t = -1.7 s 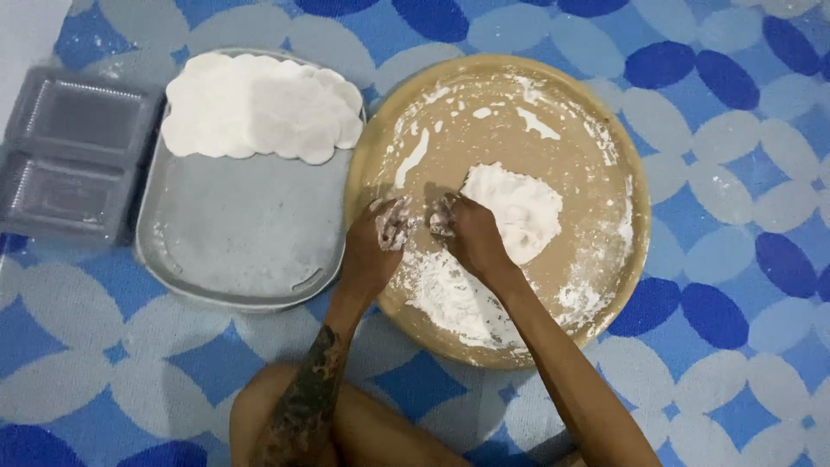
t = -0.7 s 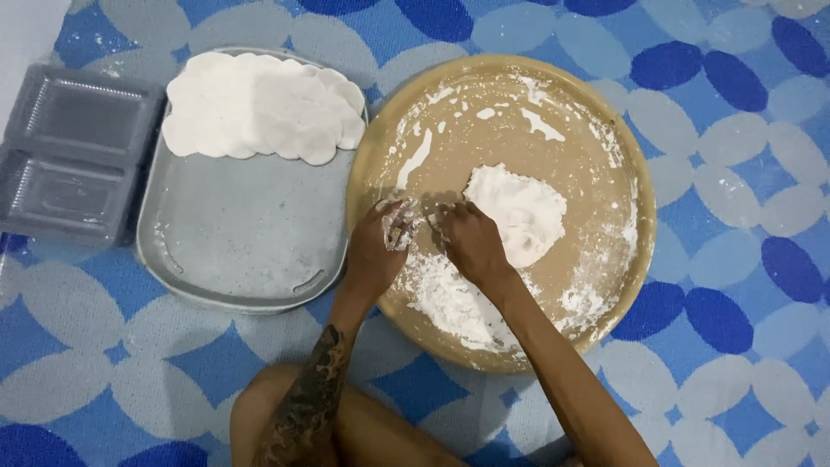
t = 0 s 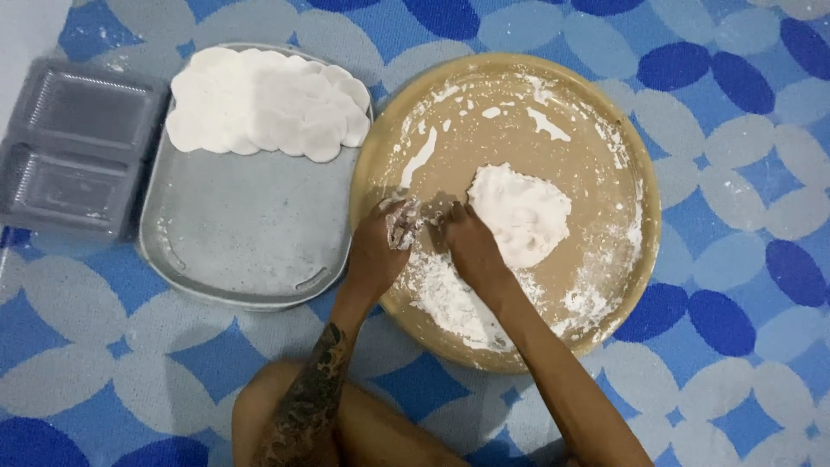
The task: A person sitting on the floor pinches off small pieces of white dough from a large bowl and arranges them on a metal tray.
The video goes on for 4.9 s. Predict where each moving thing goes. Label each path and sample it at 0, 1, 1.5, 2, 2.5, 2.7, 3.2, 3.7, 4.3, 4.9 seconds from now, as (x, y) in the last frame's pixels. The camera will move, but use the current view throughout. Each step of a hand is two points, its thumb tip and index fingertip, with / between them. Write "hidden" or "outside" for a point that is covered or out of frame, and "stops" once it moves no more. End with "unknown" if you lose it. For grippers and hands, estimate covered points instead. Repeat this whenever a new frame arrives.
left hand: (414, 234)/(404, 206) (410, 236)/(410, 212) (418, 232)/(410, 212) (417, 230)/(412, 212) (419, 231)/(412, 210) (417, 227)/(412, 210) (412, 235)/(406, 205) (411, 240)/(409, 210) (421, 239)/(425, 223) (431, 232)/(433, 208)
right hand: (455, 237)/(443, 225) (437, 233)/(434, 222) (435, 237)/(434, 218) (462, 240)/(454, 232) (452, 235)/(452, 220) (451, 232)/(450, 233) (446, 240)/(439, 234) (443, 240)/(443, 214) (449, 242)/(455, 229) (455, 225)/(462, 212)

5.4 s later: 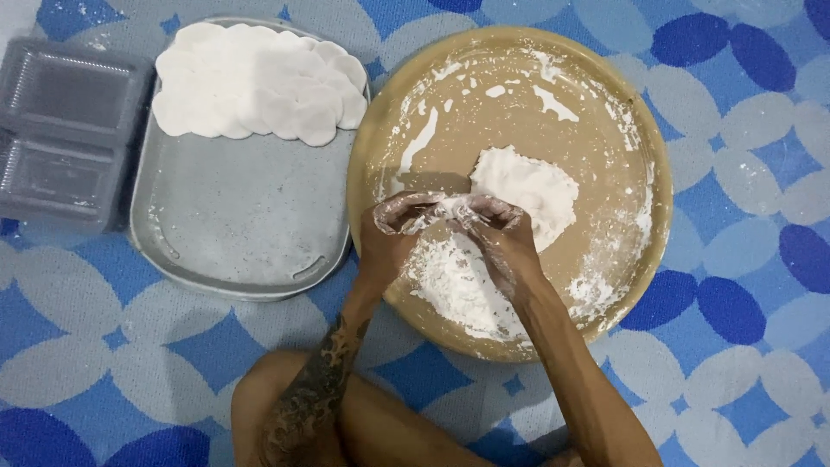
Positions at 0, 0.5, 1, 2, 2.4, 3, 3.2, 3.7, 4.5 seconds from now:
small piece of white dough: (453, 206) (452, 209) (451, 208) (443, 209) (440, 209) stops
left hand: (435, 225)/(431, 199) (446, 225)/(445, 205) (429, 225)/(432, 199) (420, 247)/(425, 207) (424, 253)/(430, 222) (427, 236)/(422, 204) (423, 221)/(427, 203) (420, 230)/(424, 209) (412, 250)/(414, 257)
right hand: (458, 211)/(465, 205) (474, 212)/(471, 211) (462, 224)/(467, 217) (439, 212)/(435, 203) (457, 218)/(461, 209) (463, 219)/(465, 206) (462, 216)/(464, 203) (467, 238)/(472, 222) (461, 247)/(457, 232)

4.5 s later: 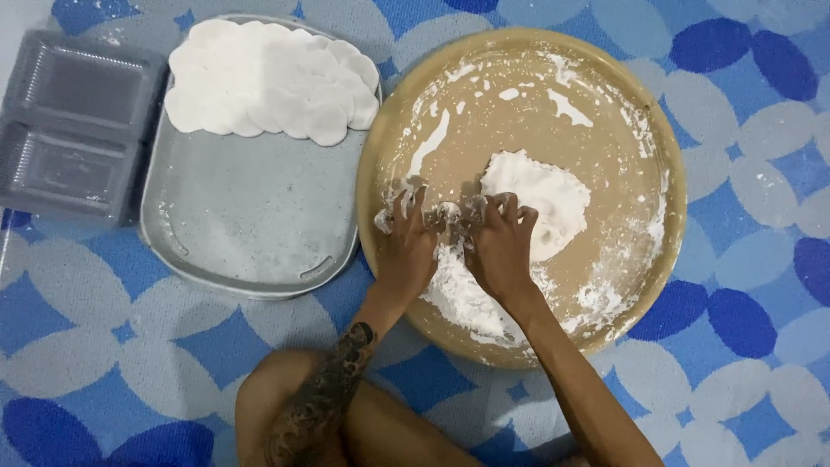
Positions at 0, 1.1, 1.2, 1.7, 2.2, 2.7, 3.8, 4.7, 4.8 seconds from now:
small piece of white dough: (449, 210) (460, 211) (455, 205) (461, 206) (464, 207) (462, 202) (471, 206) hidden hidden
left hand: (423, 251)/(424, 258) (423, 240)/(420, 209) (444, 232)/(443, 197) (453, 227)/(448, 199) (453, 227)/(447, 191) (451, 217)/(437, 188) (462, 228)/(452, 189) (454, 218)/(442, 187) (456, 218)/(448, 190)
right hand: (472, 250)/(469, 235) (461, 226)/(483, 199) (457, 219)/(481, 199) (478, 228)/(475, 205) (478, 230)/(481, 208) (486, 236)/(489, 215) (473, 220)/(482, 208) (525, 279)/(525, 267) (518, 284)/(509, 272)

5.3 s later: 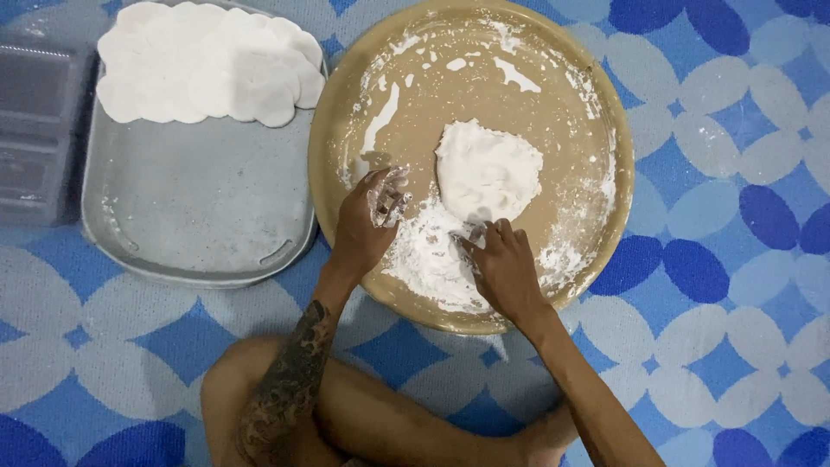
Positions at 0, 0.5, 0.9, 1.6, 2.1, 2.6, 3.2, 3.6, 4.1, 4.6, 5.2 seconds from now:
small piece of white dough: hidden (459, 254) (455, 237) (447, 205) (440, 207) (441, 201) stops
left hand: (407, 201)/(401, 172) (404, 200)/(394, 169) (406, 202)/(399, 172) (424, 229)/(432, 203) (423, 225)/(423, 202) (413, 224)/(413, 201) (412, 218)/(413, 197) (412, 223)/(414, 198) (405, 222)/(408, 202) (413, 219)/(415, 201) (418, 214)/(420, 201)
right hand: (478, 269)/(462, 245) (480, 255)/(478, 248) (470, 269)/(472, 245) (458, 230)/(462, 214) (458, 231)/(452, 215) (454, 224)/(451, 210) (453, 233)/(450, 215) (453, 225)/(449, 209) (459, 227)/(457, 207) (456, 216)/(458, 200) (457, 221)/(455, 200)

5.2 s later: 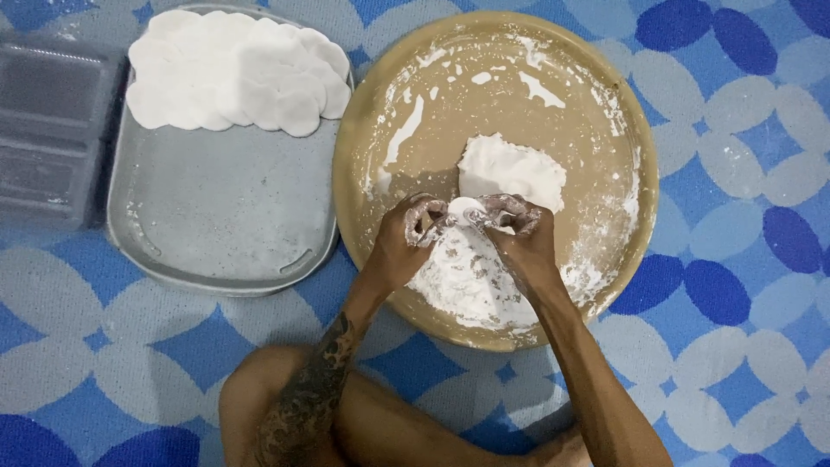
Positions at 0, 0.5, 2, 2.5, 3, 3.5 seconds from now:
left hand: (442, 225)/(445, 213) (441, 223)/(443, 204) (440, 227)/(445, 201) (445, 225)/(445, 207) (450, 226)/(448, 204) (449, 237)/(443, 194)

